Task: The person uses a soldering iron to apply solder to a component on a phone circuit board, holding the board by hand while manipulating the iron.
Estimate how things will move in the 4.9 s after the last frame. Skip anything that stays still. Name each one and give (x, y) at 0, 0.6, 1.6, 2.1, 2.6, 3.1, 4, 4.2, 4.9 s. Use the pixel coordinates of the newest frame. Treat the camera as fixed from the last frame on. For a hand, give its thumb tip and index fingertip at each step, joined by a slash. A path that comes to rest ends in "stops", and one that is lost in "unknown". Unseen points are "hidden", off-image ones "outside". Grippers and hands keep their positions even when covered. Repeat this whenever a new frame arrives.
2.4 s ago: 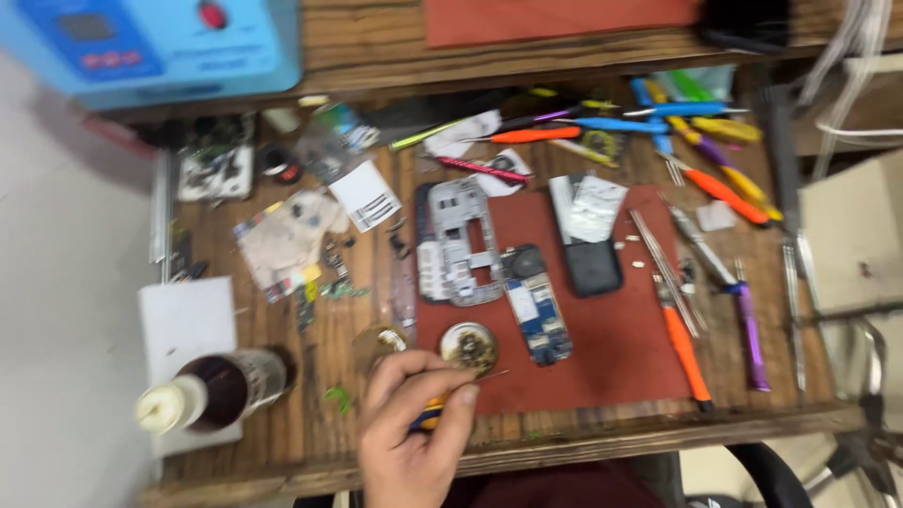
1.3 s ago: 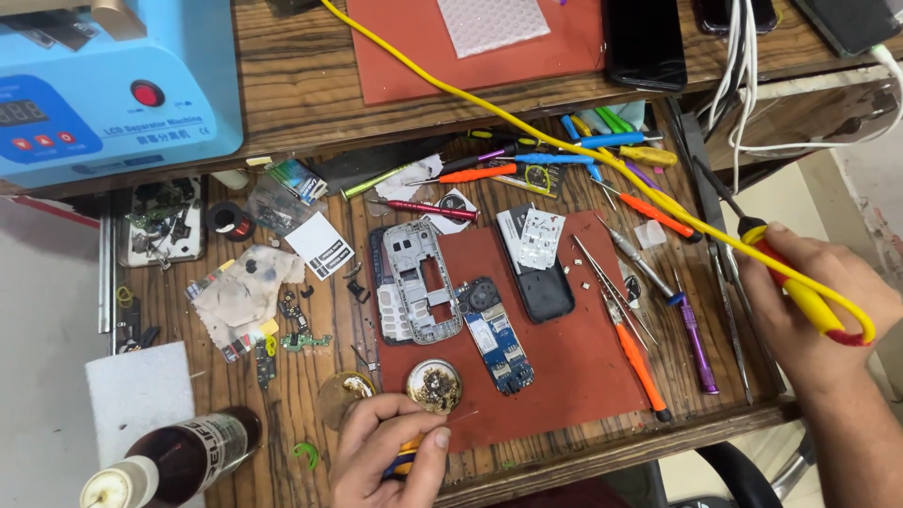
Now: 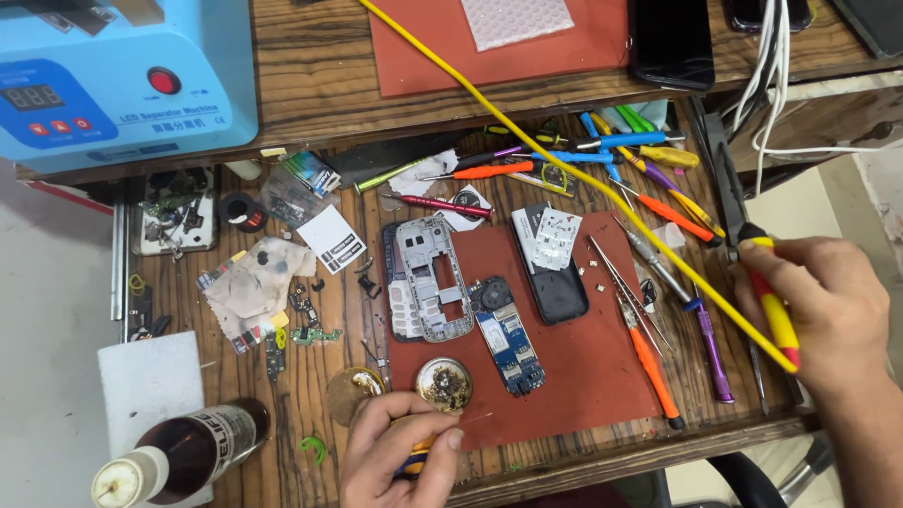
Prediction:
red and yellow soldering iron: (756, 246) (783, 237) (749, 268) (741, 264) (773, 252) (799, 243) (753, 272) (746, 270) (765, 275)
right hand: (748, 280)/(755, 258) (778, 262)/(805, 257) (743, 301)/(739, 277) (721, 314)/(726, 282) (760, 280)/(783, 269) (798, 254)/(791, 241) (742, 303)/(751, 288) (743, 311)/(747, 290) (747, 296)/(772, 287)

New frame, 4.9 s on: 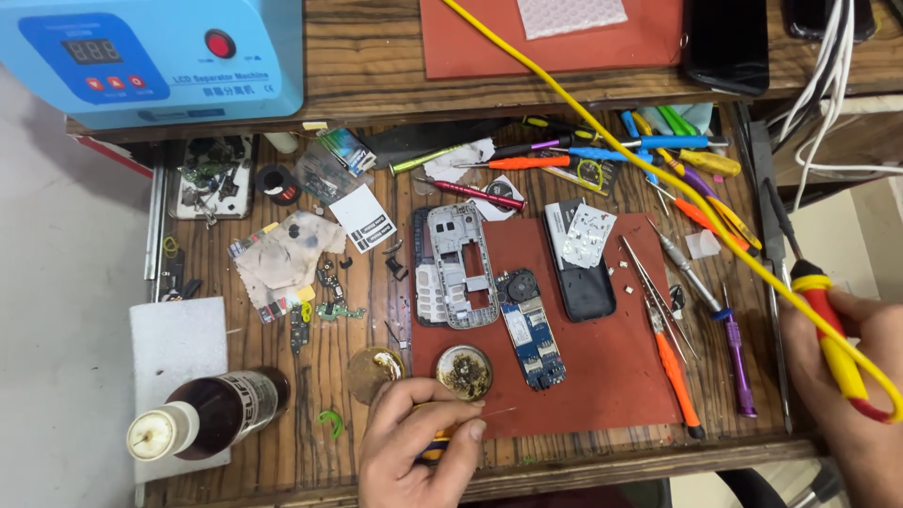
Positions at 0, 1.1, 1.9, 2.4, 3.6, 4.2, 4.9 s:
red and yellow soldering iron: (811, 282) (802, 282) (794, 289) (819, 289) (796, 288) (806, 302) (847, 341)
right hand: (790, 303)/(817, 295) (783, 318)/(827, 307) (776, 316)/(794, 300) (794, 316)/(828, 307) (779, 333)/(781, 304) (791, 319)/(835, 316) (848, 360)/(832, 339)

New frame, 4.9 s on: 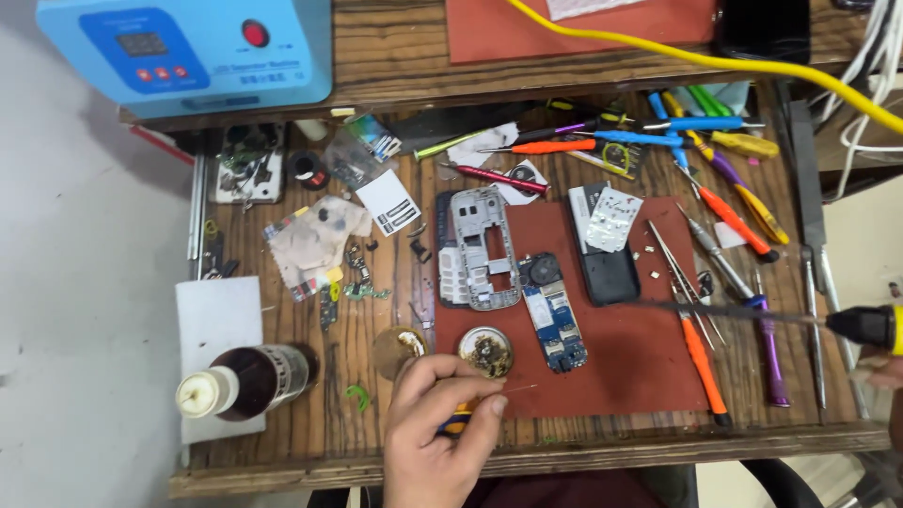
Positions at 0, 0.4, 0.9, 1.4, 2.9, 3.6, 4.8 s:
red and yellow soldering iron: (889, 327) (773, 355) (713, 361) (704, 365) (704, 367) (706, 370) (708, 374)
orange and blue solder wire spool: (454, 421) (421, 421) (401, 427) stops
left hand: (496, 401)/(491, 384) (466, 389)/(458, 374) (447, 394)/(441, 381) stops
right hand: (889, 346)/(873, 326) (824, 363)/(784, 341) (751, 350)/(710, 363) (734, 353)/(705, 364) (736, 356)/(712, 369) stops

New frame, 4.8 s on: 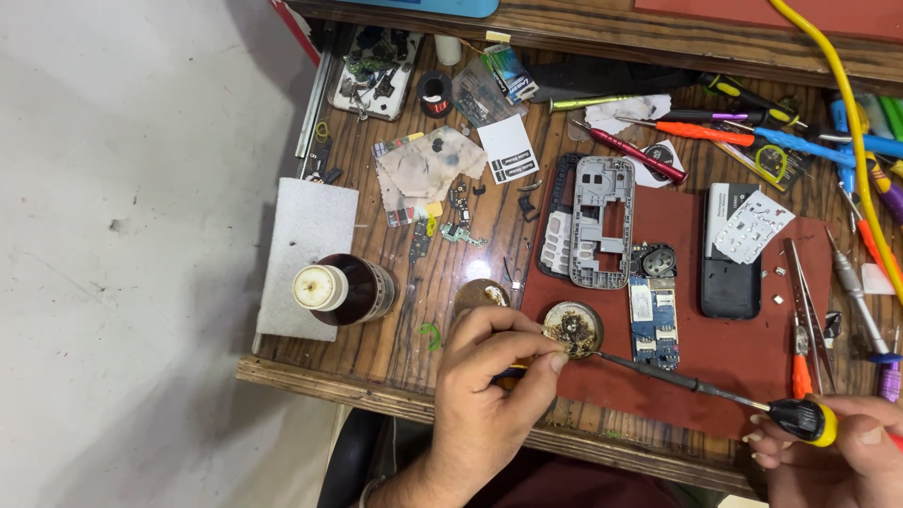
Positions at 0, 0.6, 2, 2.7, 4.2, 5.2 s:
red and yellow soldering iron: (818, 425) (818, 426) (812, 424) (795, 423) (791, 418) (809, 429)
orange and blue solder wire spool: (509, 375) (510, 376) (510, 375) (515, 372) (517, 370) (507, 345)
left hand: (559, 356)/(556, 347) (561, 356)/(555, 349) (561, 357)/(558, 350) (565, 357)/(565, 344) (571, 358)/(570, 345) (560, 348)/(532, 308)
right hand: (867, 419)/(825, 428) (866, 422)/(827, 429) (855, 417)/(822, 427) (842, 425)/(812, 423) (837, 422)/(811, 414) (847, 437)/(829, 427)

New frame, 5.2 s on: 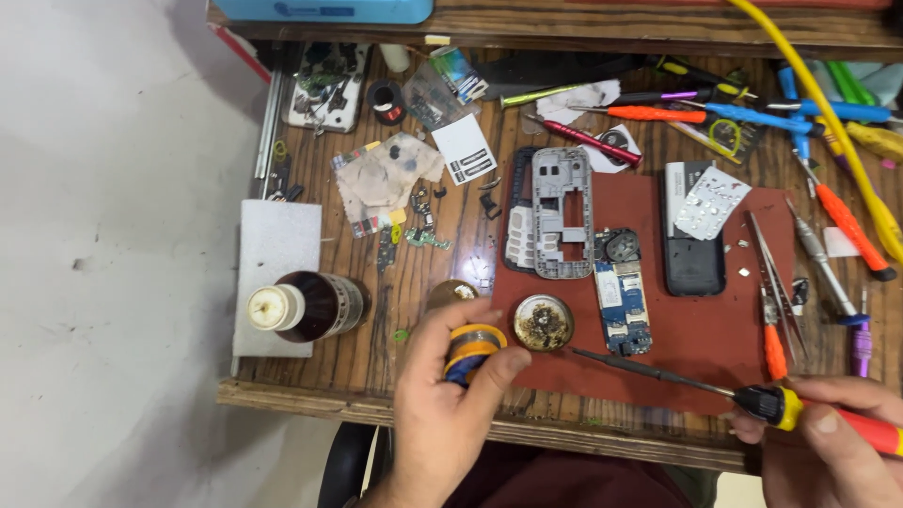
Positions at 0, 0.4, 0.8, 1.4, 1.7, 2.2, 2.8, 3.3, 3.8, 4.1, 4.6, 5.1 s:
red and yellow soldering iron: (785, 408) (775, 407) (742, 419) (690, 430) (694, 441) (696, 447) (680, 454) (677, 475) (681, 480) (708, 460) (713, 447) (710, 443)
orange and blue solder wire spool: (474, 354) (462, 333) (453, 309) (435, 318) stops
left hand: (520, 353)/(491, 316) (469, 313)/(453, 288) (452, 300)/(441, 259) (533, 362)/(529, 287) (530, 363)/(525, 289) (528, 363)/(524, 294) (521, 359)/(521, 300) stops
right hand: (820, 413)/(804, 404) (808, 405)/(797, 399) (760, 432)/(781, 417) (691, 446)/(713, 424) (698, 469)/(705, 443) (697, 470)/(706, 450) (686, 477)/(677, 449) (672, 480)/(679, 444) (698, 488)/(679, 447) (711, 485)/(705, 442) (710, 465)/(721, 443) (706, 461)/(718, 442)

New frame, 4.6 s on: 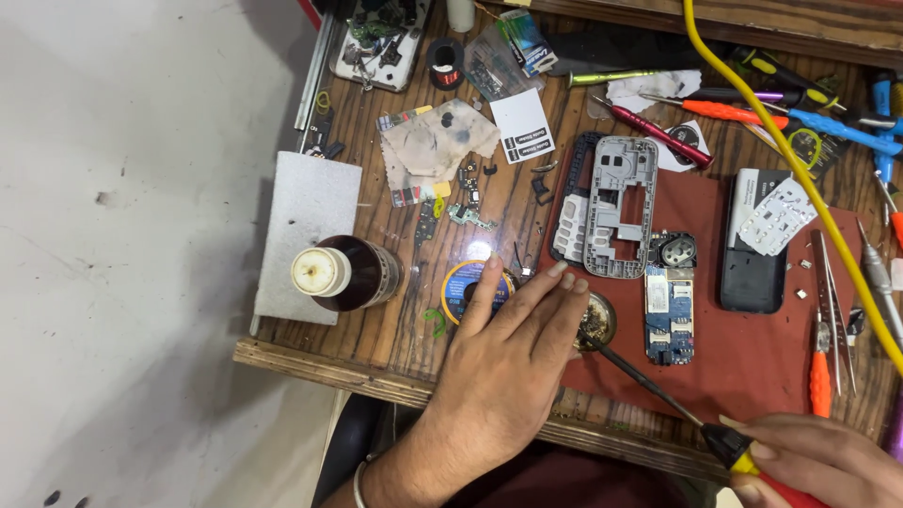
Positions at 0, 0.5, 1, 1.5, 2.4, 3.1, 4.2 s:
red and yellow soldering iron: (739, 456) (737, 452) (737, 448) (731, 456) (749, 460) (713, 471) (777, 436)
right hand: (733, 473)/(748, 453) (730, 469)/(746, 452) (734, 471)/(749, 454) (722, 474)/(734, 454) (740, 472)/(746, 448) (718, 490)/(712, 462) (809, 424)/(777, 407)

